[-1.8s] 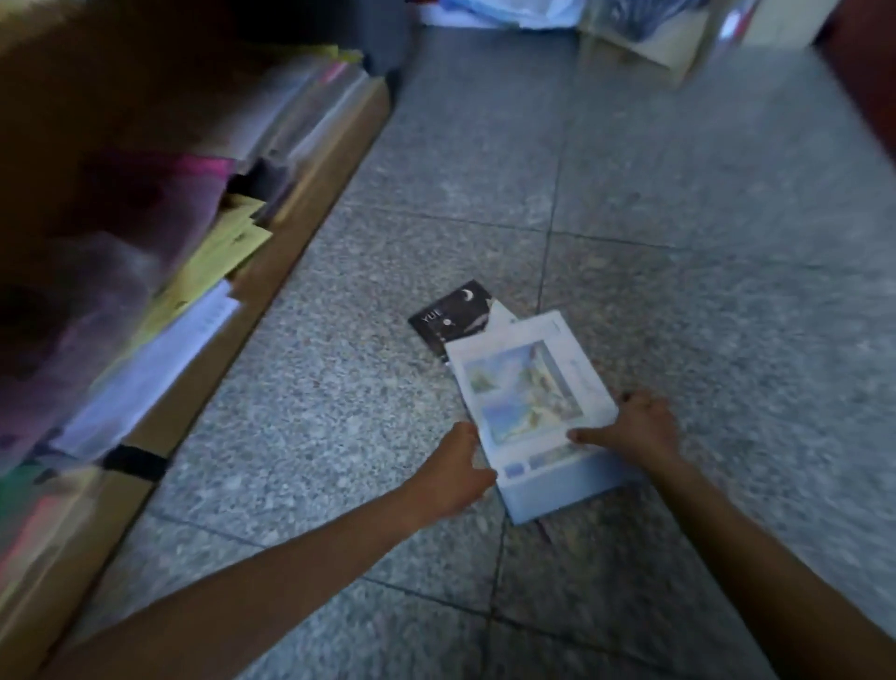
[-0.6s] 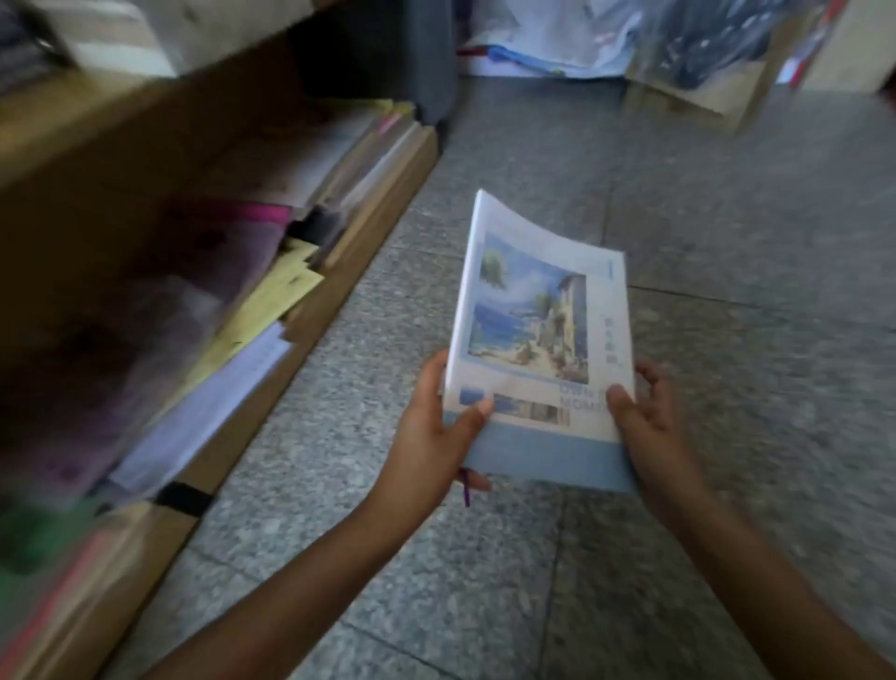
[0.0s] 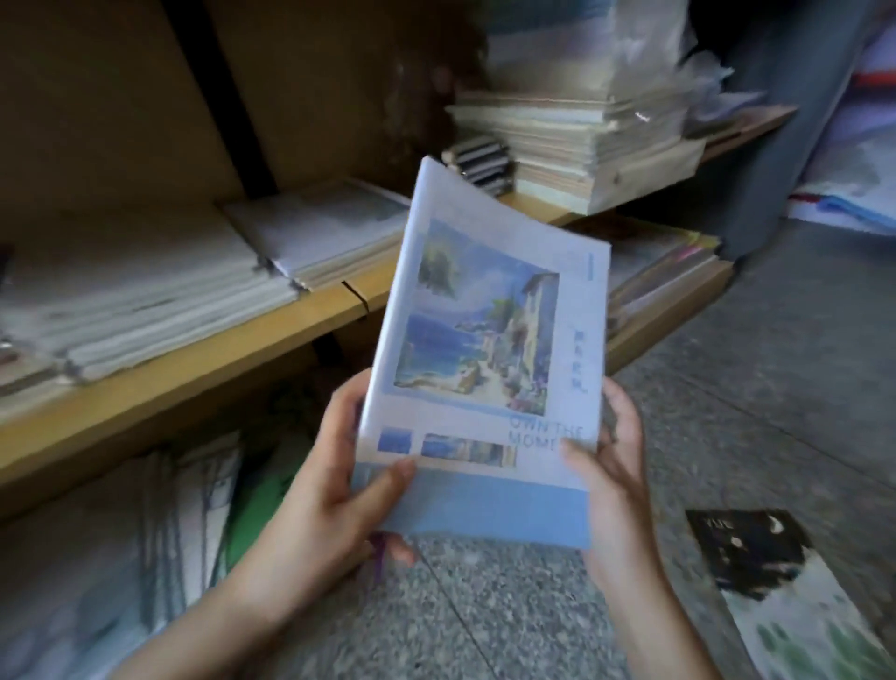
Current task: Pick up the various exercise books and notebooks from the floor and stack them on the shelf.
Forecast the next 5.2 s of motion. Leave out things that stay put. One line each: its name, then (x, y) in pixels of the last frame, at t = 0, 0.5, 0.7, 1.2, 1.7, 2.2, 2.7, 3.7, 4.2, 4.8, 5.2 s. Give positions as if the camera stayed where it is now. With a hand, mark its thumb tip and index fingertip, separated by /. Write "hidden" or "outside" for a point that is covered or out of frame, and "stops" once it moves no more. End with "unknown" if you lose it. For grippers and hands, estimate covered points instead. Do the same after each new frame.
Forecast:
blue and white notebook with seaside picture: (487, 365) (228, 336) (255, 240) (327, 228) (343, 217) (324, 209) stops
small YUE notebook with moon and trees: (787, 596) (787, 596) (787, 596) (787, 596) (787, 596) (787, 596) (787, 596) (744, 596) (393, 371) outside outside
left hand: (428, 455)/(400, 375) (56, 401)/(25, 338) (95, 280)/(94, 248) (327, 288)/(238, 235) (334, 275)/(308, 248) (304, 267)/(297, 256) (385, 386)/(390, 349) (549, 643)/(565, 638) (293, 482)/(298, 435) outside outside
right hand: (560, 450)/(588, 381) (342, 349)/(346, 303) (412, 290)/(402, 259) (355, 301)/(355, 242) (396, 250)/(413, 197) (361, 252)/(369, 193) (484, 435)/(480, 384) (802, 639)/(793, 643) (461, 459)/(437, 444) outside outside

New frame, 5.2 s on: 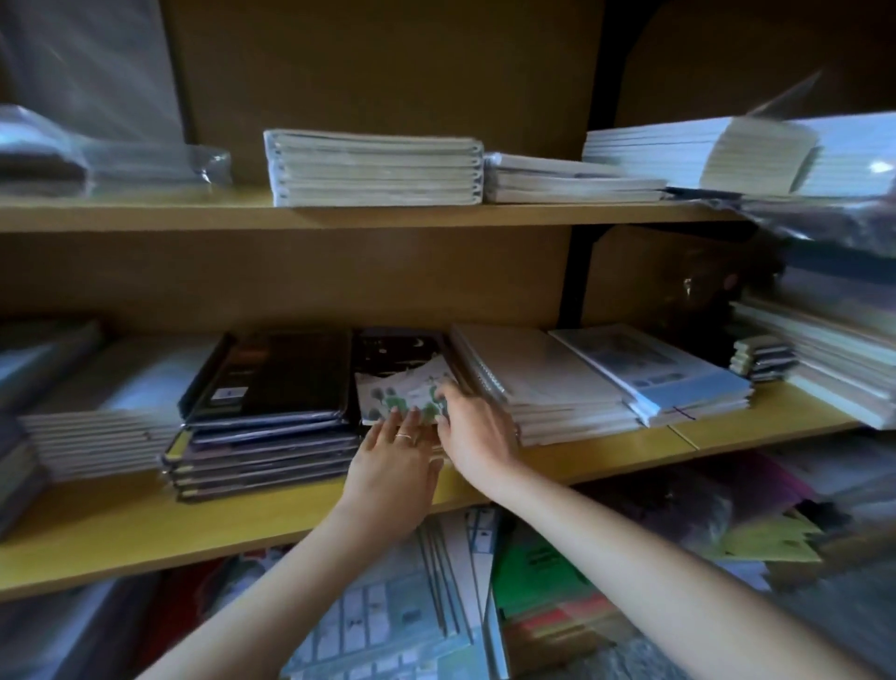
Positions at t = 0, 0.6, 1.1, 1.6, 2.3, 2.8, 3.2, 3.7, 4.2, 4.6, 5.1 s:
left hand: (443, 448)/(434, 397) (469, 455)/(439, 399) (671, 469)/(655, 435) (659, 434)/(652, 420) (655, 413)/(628, 386) (632, 434)/(627, 398) (644, 405)/(640, 378) (658, 407)/(645, 386) (656, 414)/(646, 386) (650, 411)/(639, 389) (649, 414)/(643, 386)
right hand: (448, 405)/(440, 386) (559, 402)/(546, 398) (742, 395)/(754, 374) (740, 396)/(742, 377) (728, 408)/(743, 371) (732, 386)/(736, 374) (738, 391)/(746, 376) (723, 400)/(744, 366) (736, 406)/(739, 372) (745, 406)/(745, 382) (731, 408)/(750, 373)

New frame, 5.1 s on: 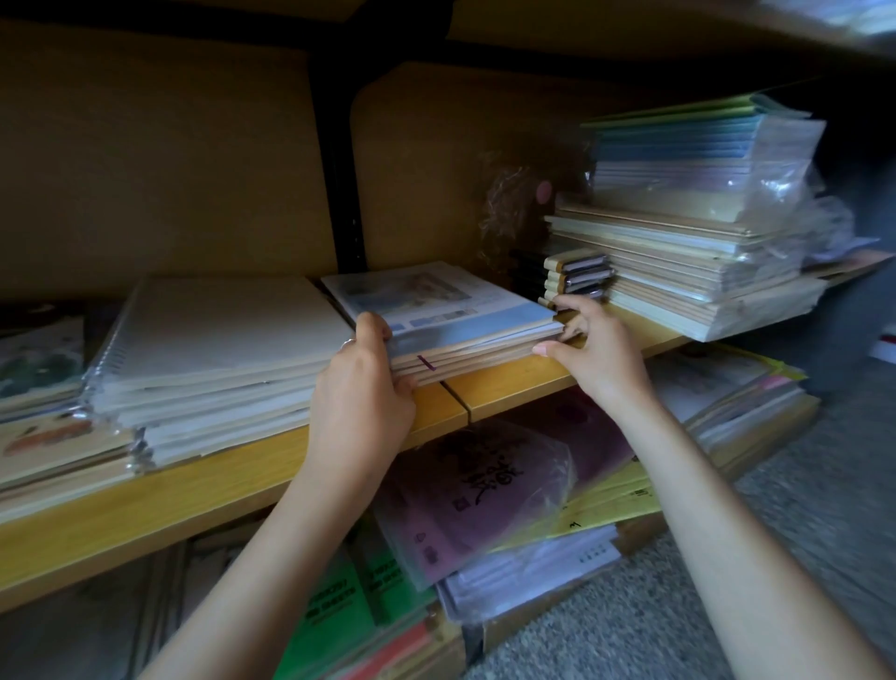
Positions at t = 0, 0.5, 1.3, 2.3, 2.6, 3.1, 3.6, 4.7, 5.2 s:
left hand: (404, 369)/(389, 327) (408, 347)/(389, 335) (423, 353)/(394, 347) (409, 359)/(388, 299) (412, 342)/(397, 339) (422, 346)/(411, 320) (418, 347)/(402, 328) (406, 365)/(382, 350) (401, 362)/(386, 337)
right hand: (532, 343)/(552, 291) (553, 325)/(541, 300) (518, 302)/(510, 291) (541, 315)/(520, 286) (536, 333)/(522, 299) (546, 323)/(551, 312) (555, 327)/(539, 298) (530, 357)/(533, 298) (532, 347)/(537, 293)

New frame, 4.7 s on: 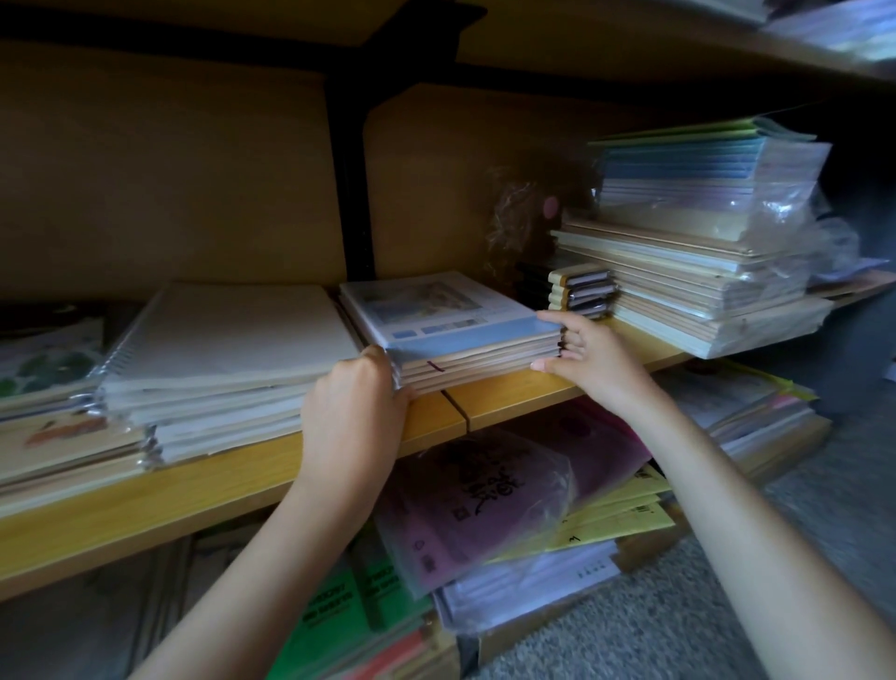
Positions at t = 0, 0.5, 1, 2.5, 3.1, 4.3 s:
stack of plastic-covered notebooks: (479, 363) (476, 363) (479, 364) (510, 355) stops
stack of pale spiral notebooks: (227, 365) (227, 365) (227, 365) (241, 364) (253, 362) (256, 357)
left hand: (408, 373)/(385, 358) (403, 370)/(389, 346) (424, 404)/(408, 353) (222, 436)/(90, 339) (214, 418)/(139, 337) (183, 391)/(164, 398)
right hand: (531, 369)/(536, 311) (533, 360)/(539, 306) (557, 370)/(549, 315) (354, 402)/(355, 332) (344, 403)/(364, 352) (377, 394)/(364, 337)

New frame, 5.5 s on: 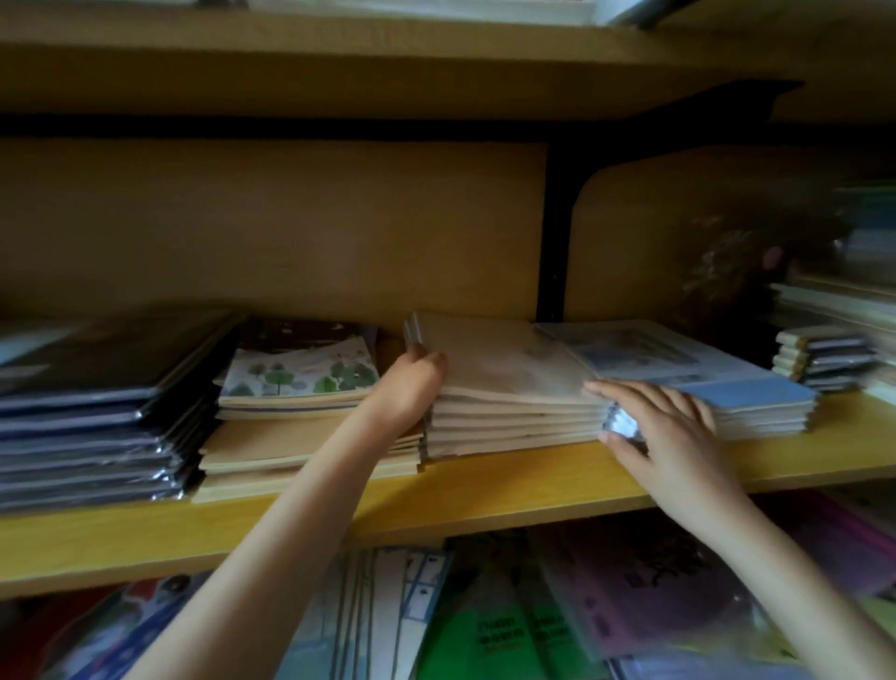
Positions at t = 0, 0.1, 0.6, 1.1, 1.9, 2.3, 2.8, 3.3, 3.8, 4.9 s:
blue and white notebook with seaside picture: (672, 362) (672, 362) (672, 362) (654, 363) (648, 361) (655, 369) stops
stack of plastic-covered notebooks: (756, 422) (756, 422) (756, 422) (694, 425) (696, 426) (695, 437) stops
stack of small notebooks with dark blue cover: (294, 411) (294, 411) (294, 411) (294, 411) (294, 411) (294, 411) (294, 411) (306, 405) (303, 401) (302, 395)
left hand: (440, 356)/(445, 360) (442, 361)/(447, 362) (436, 353)/(445, 359) (443, 352)/(422, 333) (440, 362)/(436, 365) (447, 371)/(415, 341) (232, 420)/(208, 396) (256, 381)/(222, 396) (235, 376)/(227, 373) (243, 372)/(220, 382)
right hand: (599, 429)/(585, 387) (599, 419)/(587, 390) (599, 408)/(585, 385) (772, 349)/(772, 370) (730, 365)/(764, 371) (746, 374)/(770, 353) (369, 426)/(360, 388) (322, 403)/(353, 358) (349, 390)/(350, 369) (358, 377)/(352, 365)

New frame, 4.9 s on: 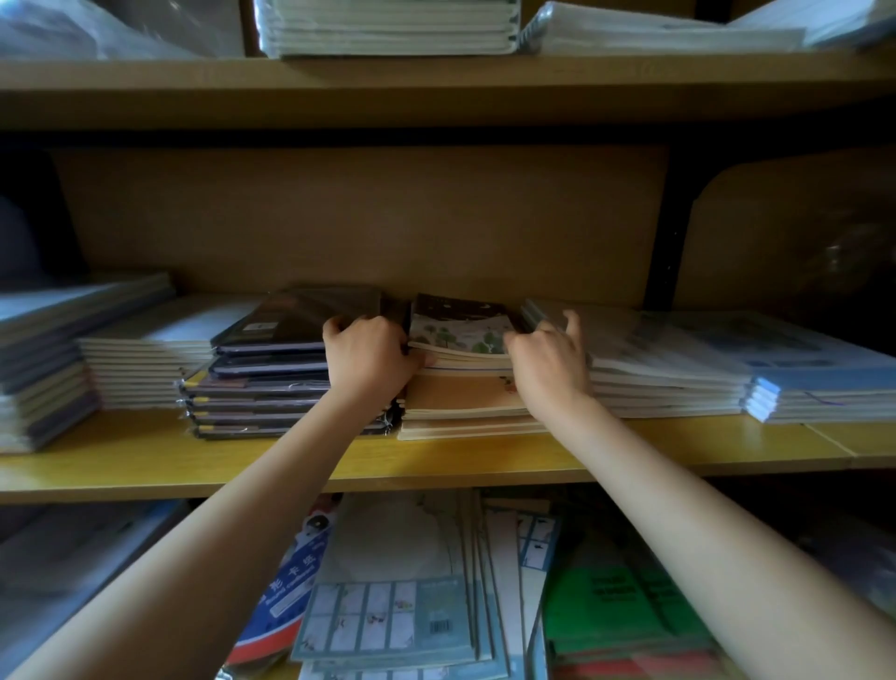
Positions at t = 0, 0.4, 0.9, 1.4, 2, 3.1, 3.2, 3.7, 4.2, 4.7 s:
stack of tan kraft notebooks: (466, 402) (466, 402) (486, 404) (474, 407) (465, 401) (472, 410) stops
left hand: (423, 339)/(401, 347) (414, 339)/(401, 346) (432, 394)/(434, 390) (429, 406)/(422, 384) (411, 405)/(413, 383) (432, 460)/(420, 400) (428, 462)/(410, 408) (438, 459)/(430, 405) (230, 433)/(184, 387) (220, 395)/(202, 393)
right hand: (519, 348)/(508, 339) (519, 347)/(508, 340) (542, 401)/(549, 385) (519, 400)/(535, 375) (513, 397)/(523, 377) (603, 402)/(589, 408) (594, 412)/(576, 416) (519, 402)/(510, 398) (358, 432)/(382, 367) (337, 408)/(372, 353)

